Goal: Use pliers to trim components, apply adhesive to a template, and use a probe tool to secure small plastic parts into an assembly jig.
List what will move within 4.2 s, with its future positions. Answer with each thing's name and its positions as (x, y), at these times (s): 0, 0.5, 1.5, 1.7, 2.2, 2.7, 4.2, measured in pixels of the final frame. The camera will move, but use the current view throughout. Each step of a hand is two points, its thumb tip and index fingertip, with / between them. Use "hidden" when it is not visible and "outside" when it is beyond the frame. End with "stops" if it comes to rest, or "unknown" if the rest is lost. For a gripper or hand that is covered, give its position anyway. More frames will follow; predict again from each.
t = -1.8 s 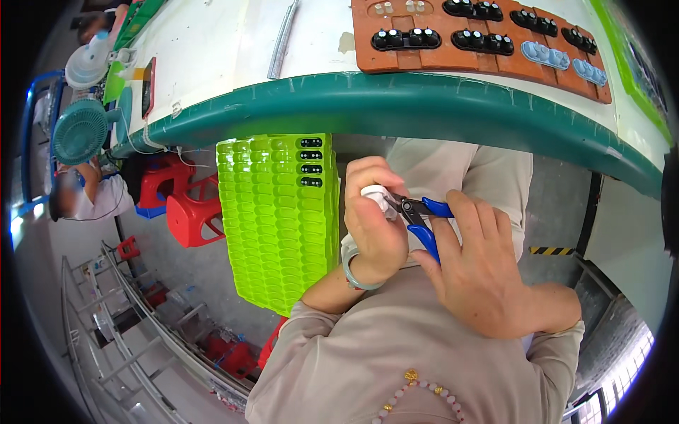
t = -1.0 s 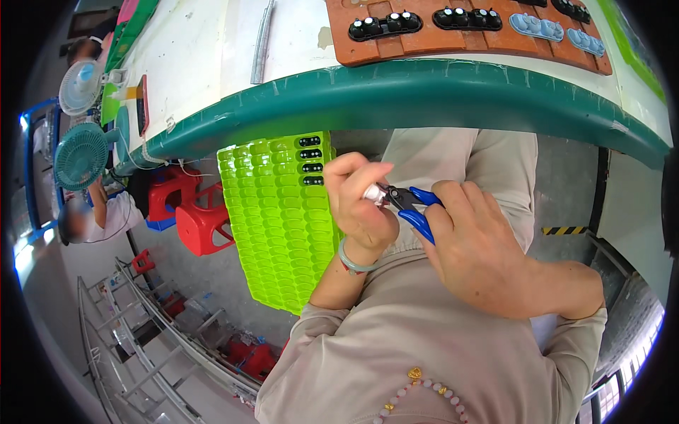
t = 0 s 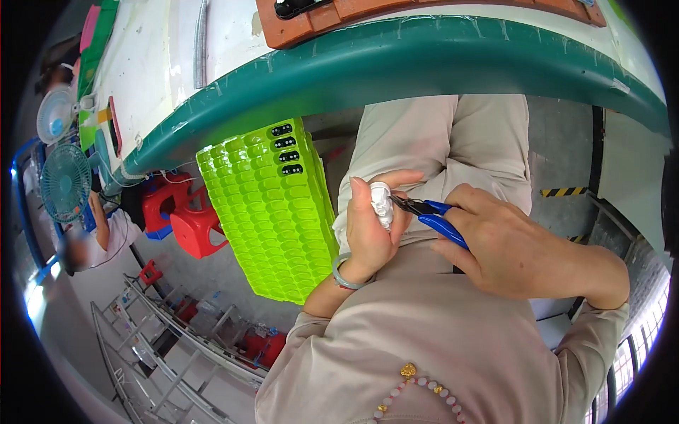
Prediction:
blue-handled cutting pliers: (429, 212) (420, 217) (458, 230) (463, 227) (462, 226) (445, 221) (473, 220)
white oblong plastic part: (381, 202) (380, 210) (415, 218) (417, 216) (414, 217) (410, 212) (425, 209)
left hand: (347, 180)/(417, 179) (353, 217)/(394, 162) (402, 187)/(446, 210) (406, 183)/(453, 214) (401, 181)/(459, 208) (386, 191)/(427, 169) (419, 173)/(470, 209)
right hand: (445, 253)/(456, 235) (438, 257)/(446, 228) (465, 257)/(481, 244) (469, 254)/(481, 247) (470, 269)/(473, 254) (453, 263)/(462, 233) (490, 258)/(486, 244)

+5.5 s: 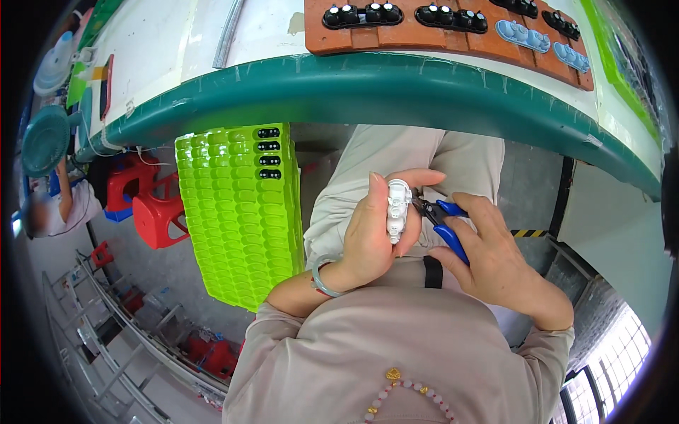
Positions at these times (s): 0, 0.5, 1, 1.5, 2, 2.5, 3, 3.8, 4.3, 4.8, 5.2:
blue-handled cutting pliers: (441, 217) (448, 219) (469, 200) (476, 199) (607, 106) hidden outside stops
white oblong plastic part: (398, 209) (383, 201) (348, 136) (303, 102) (255, 69) (408, 173) (470, 164) hidden hidden hidden hidden
left hand: (365, 171)/(435, 179) (370, 182)/(420, 194) (405, 136)/(396, 133) outside (246, 20)/(304, 53) (404, 170)/(433, 159) (470, 168)/(484, 135) (491, 195)/(486, 186) (285, 171)/(306, 181) (173, 164)/(187, 150) outside
right hand: (440, 255)/(444, 220) (453, 247)/(457, 212) (474, 224)/(483, 197) (469, 228)/(479, 207) (575, 121)/(590, 105) unknown

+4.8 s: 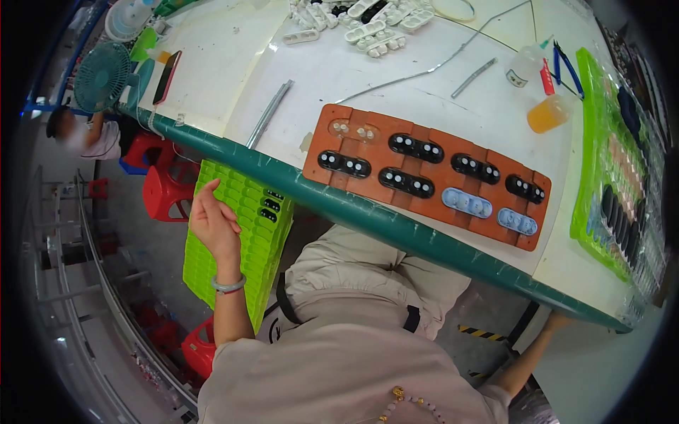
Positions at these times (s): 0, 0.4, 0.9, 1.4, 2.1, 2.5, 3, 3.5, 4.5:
clear glue bottle with green nozzle: (524, 67) (524, 67) (524, 67) (524, 67) (412, 265) (531, 267) (522, 257) (503, 189) (455, 172)
left hand: (204, 190)/(217, 182) (308, 107)/(308, 76) (354, 93)/(375, 66) (518, 89)/(524, 34) (396, 295)/(442, 254) (369, 138)/(382, 118) (408, 169)/(425, 147) (387, 134)/(434, 102) (396, 144)/(438, 113)
right hand: (561, 299)/(569, 294) (515, 328)/(521, 320) (572, 240)/(585, 223) (572, 245)/(583, 231) (431, 284)/(409, 239) (535, 289)/(522, 248) (532, 278)/(525, 241) (526, 230)/(528, 182) (440, 202)/(481, 157)

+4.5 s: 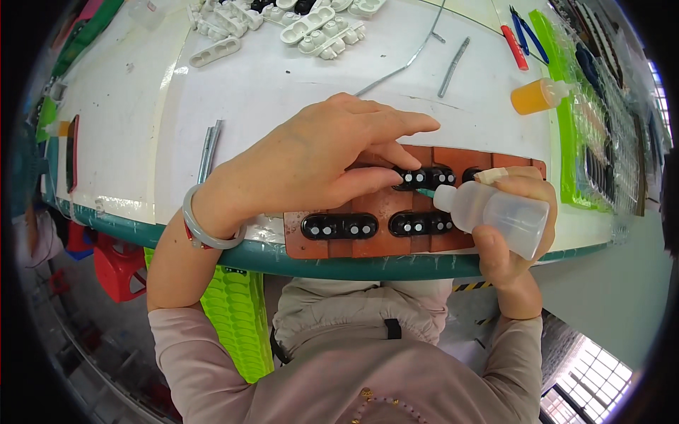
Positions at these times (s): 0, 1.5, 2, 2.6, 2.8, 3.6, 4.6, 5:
clear glue bottle with green nozzle: (492, 214) (545, 224) (551, 214) (570, 228) (561, 215) (579, 215) (588, 215) (579, 210)
left hand: (388, 178)/(436, 128) (376, 179)/(421, 135) (364, 182)/(412, 139) (372, 181)/(416, 134) (367, 183)/(411, 135) (352, 184)/(387, 128) (283, 78)/(290, 43) (272, 84)/(278, 47)
right hand: (457, 231)/(504, 179) (513, 235)/(542, 191) (531, 224)/(553, 186) (545, 240)/(568, 197) (540, 223)/(562, 190) (572, 221)/(580, 193) (583, 217)/(585, 197) (575, 214)/(575, 192)

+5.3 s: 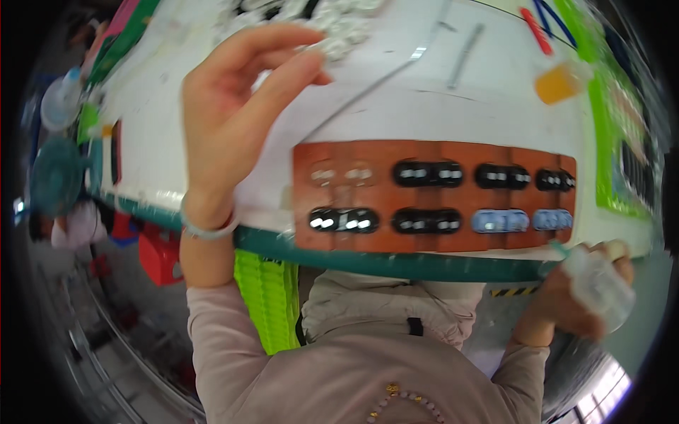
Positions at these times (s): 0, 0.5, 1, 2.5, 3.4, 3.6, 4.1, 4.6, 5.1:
clear glue bottle with green nozzle: (597, 284) (420, 274) (408, 272) (495, 280) (522, 276) (512, 272) (579, 287) (608, 224) (627, 246)
left hand: (312, 68)/(314, 36) (294, 28)/(308, 29) (303, 38)/(317, 47) (334, 78)/(341, 69) (332, 77)/(335, 72) (332, 78)/(335, 75) (325, 84)/(328, 77) (297, 83)/(304, 74) (327, 218)/(357, 185)
right hand: (600, 334)/(608, 259) (394, 327)/(435, 241) (384, 320)/(432, 238) (465, 313)/(518, 252) (509, 300)/(535, 244) (480, 293)/(530, 243) (588, 311)/(596, 254) (598, 230)/(621, 209) (622, 271)/(635, 220)

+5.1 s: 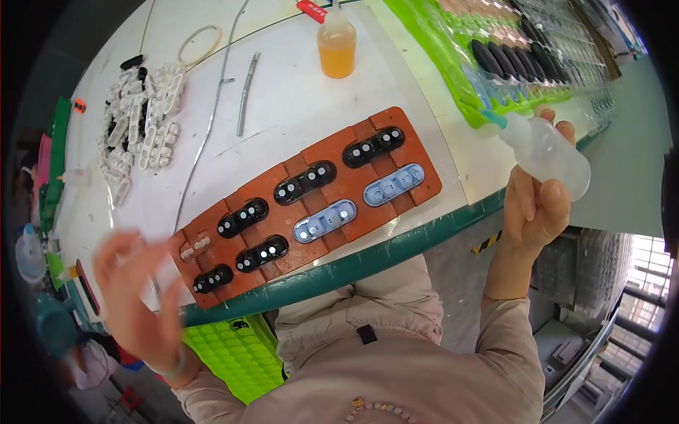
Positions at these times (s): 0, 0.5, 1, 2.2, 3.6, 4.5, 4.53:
clear glue bottle with green nozzle: (547, 155) (513, 178) (475, 203) (504, 187) (473, 200) (482, 223) (495, 217)
left hand: (183, 278)/(176, 253) (353, 296)/(354, 284) (356, 296)/(362, 287) (351, 292)/(356, 282) (366, 258)/(352, 230) (363, 253)/(364, 221) (365, 252)/(366, 220)
right hand: (552, 188)/(548, 118) (536, 189)/(507, 141) (461, 231)/(477, 169) (513, 195)/(511, 151) (440, 233)/(465, 167) (443, 261)/(482, 199) (458, 258)/(500, 194)

